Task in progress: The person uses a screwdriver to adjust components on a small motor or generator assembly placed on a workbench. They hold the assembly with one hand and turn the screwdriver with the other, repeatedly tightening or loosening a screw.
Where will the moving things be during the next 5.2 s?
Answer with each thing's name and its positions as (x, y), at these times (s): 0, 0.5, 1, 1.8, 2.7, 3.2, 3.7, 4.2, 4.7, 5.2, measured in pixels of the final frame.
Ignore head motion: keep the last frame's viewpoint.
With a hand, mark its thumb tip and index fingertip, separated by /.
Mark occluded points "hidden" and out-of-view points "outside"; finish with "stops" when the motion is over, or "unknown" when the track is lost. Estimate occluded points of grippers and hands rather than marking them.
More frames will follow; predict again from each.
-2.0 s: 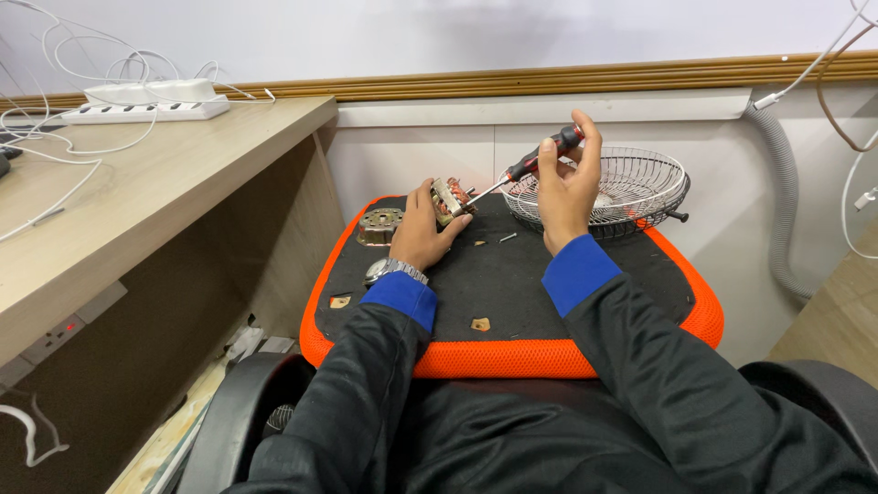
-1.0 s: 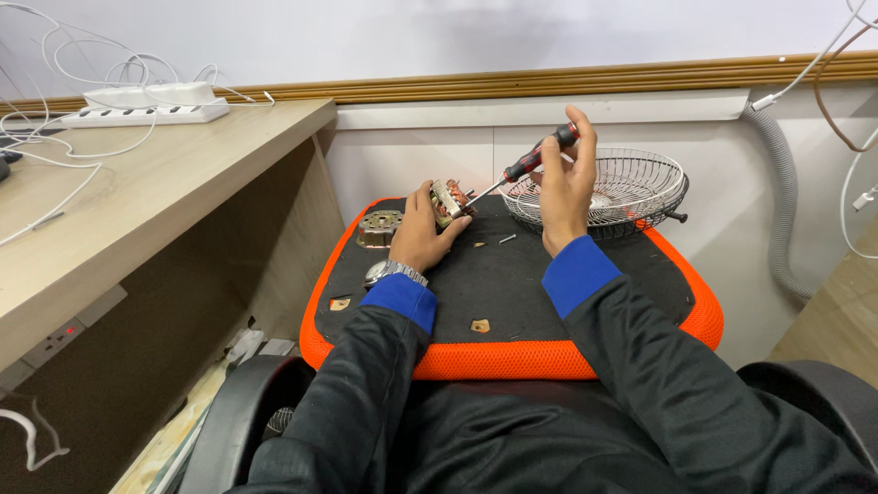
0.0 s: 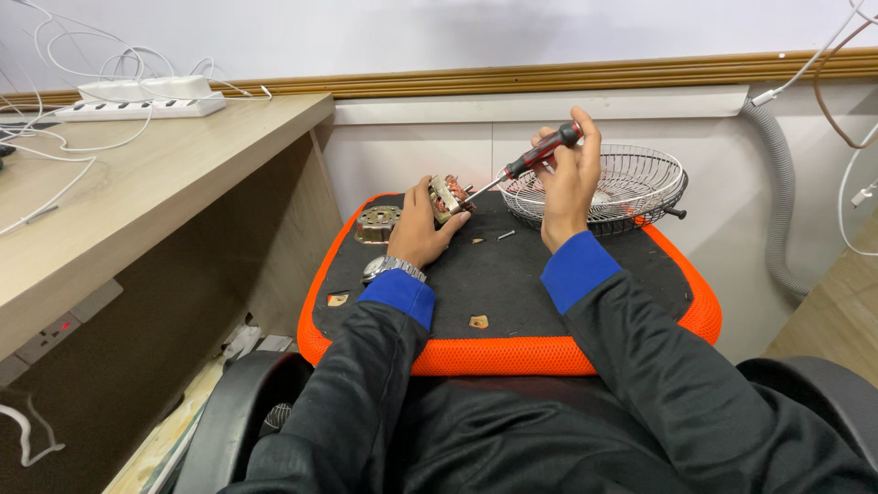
left hand: (466, 216)/(424, 176) (466, 219)/(425, 172) (467, 236)/(440, 174) stops
right hand: (560, 140)/(573, 111) (549, 141)/(575, 114) (549, 142)/(572, 113) (546, 141)/(569, 110) (546, 137)/(568, 104) (551, 142)/(566, 114) (548, 140)/(560, 119) (536, 141)/(554, 114) (551, 138)/(563, 110) (548, 138)/(559, 112)

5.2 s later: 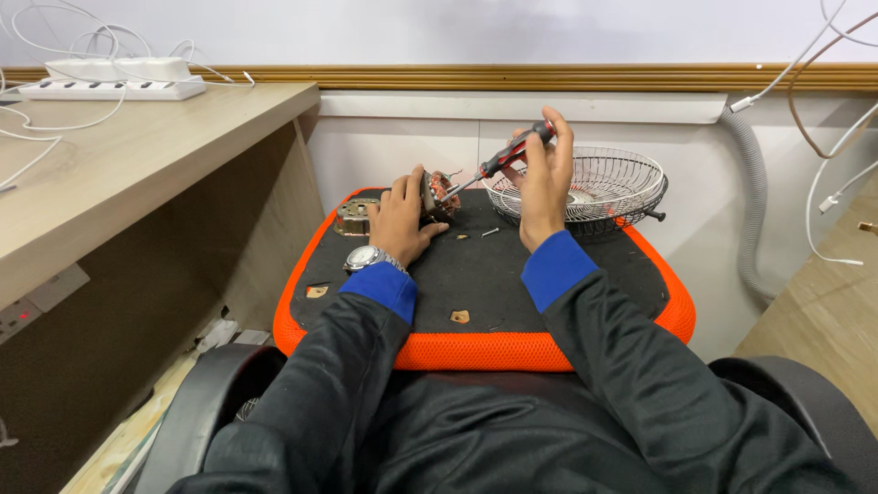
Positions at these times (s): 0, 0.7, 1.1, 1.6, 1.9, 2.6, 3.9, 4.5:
right hand: (531, 134)/(544, 109) (531, 139)/(544, 108) (528, 134)/(541, 104) (528, 138)/(539, 113) (530, 140)/(539, 111) (525, 136)/(540, 107) (527, 137)/(538, 105) (513, 133)/(532, 105)

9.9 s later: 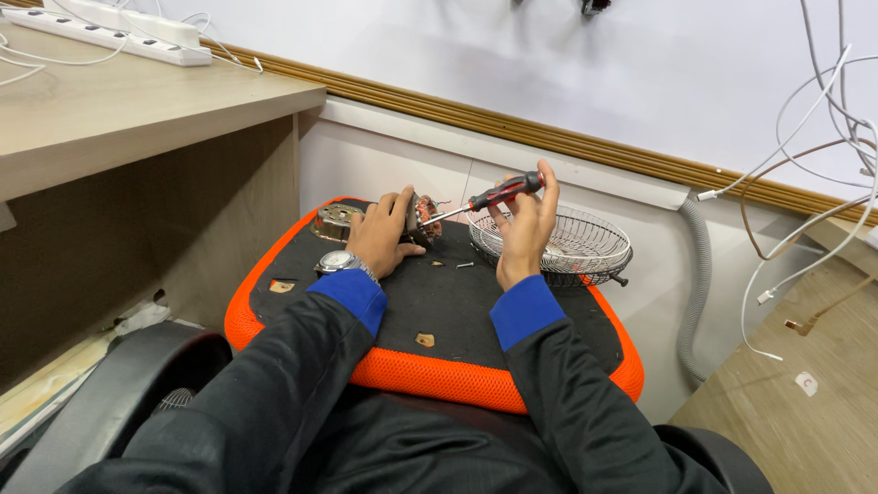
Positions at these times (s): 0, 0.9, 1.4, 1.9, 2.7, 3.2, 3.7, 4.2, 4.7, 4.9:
right hand: (519, 188)/(542, 161) (513, 185)/(536, 166) (516, 183)/(538, 162) (526, 187)/(535, 168) (521, 188)/(539, 162) (554, 175)/(526, 166) (549, 172)/(514, 168) (565, 179)/(517, 180) (554, 181)/(516, 179) (564, 184)/(525, 177)

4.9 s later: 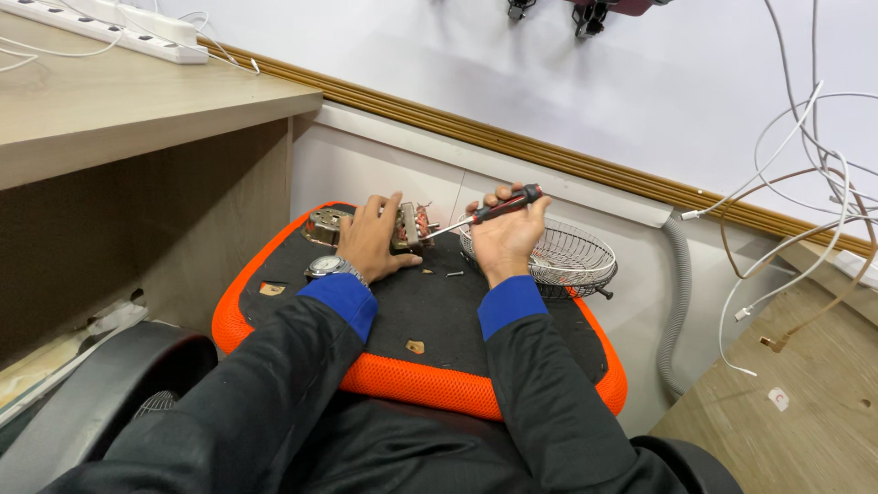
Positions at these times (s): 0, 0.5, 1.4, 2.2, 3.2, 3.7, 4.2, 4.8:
red and black screwdriver: (481, 215) (497, 216) (493, 211) (492, 219) (485, 218) (482, 204) (475, 196) (479, 205)
left hand: (418, 264)/(396, 193) (430, 240)/(397, 212) (434, 245)/(405, 214) (430, 250)/(421, 208) (432, 251)/(415, 215) (429, 251)/(413, 213) (431, 249)/(392, 197) (432, 250)/(395, 203)
right hand: (554, 198)/(517, 190) (577, 205)/(538, 199) (569, 197)/(532, 189) (573, 211)/(527, 204) (563, 210)/(520, 205) (535, 181)/(524, 174) (512, 180)/(536, 164) (516, 179)/(517, 179)

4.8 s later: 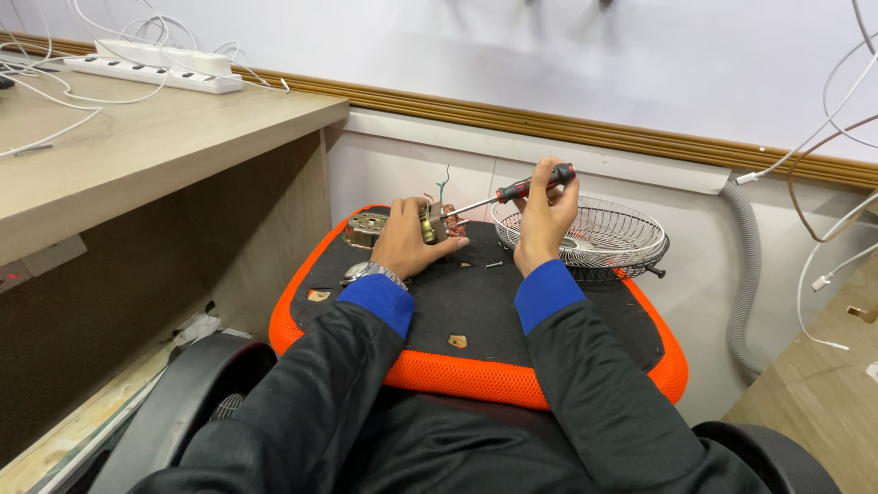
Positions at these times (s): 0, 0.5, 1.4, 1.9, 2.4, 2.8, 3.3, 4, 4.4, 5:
right hand: (544, 161)/(546, 161) (546, 165)/(566, 151) (554, 171)/(570, 150) (544, 171)/(567, 153) (551, 177)/(571, 157) (553, 181)/(567, 159) (548, 168)/(567, 152) (555, 170)/(569, 155) (551, 174)/(567, 160) (559, 175)/(572, 158)

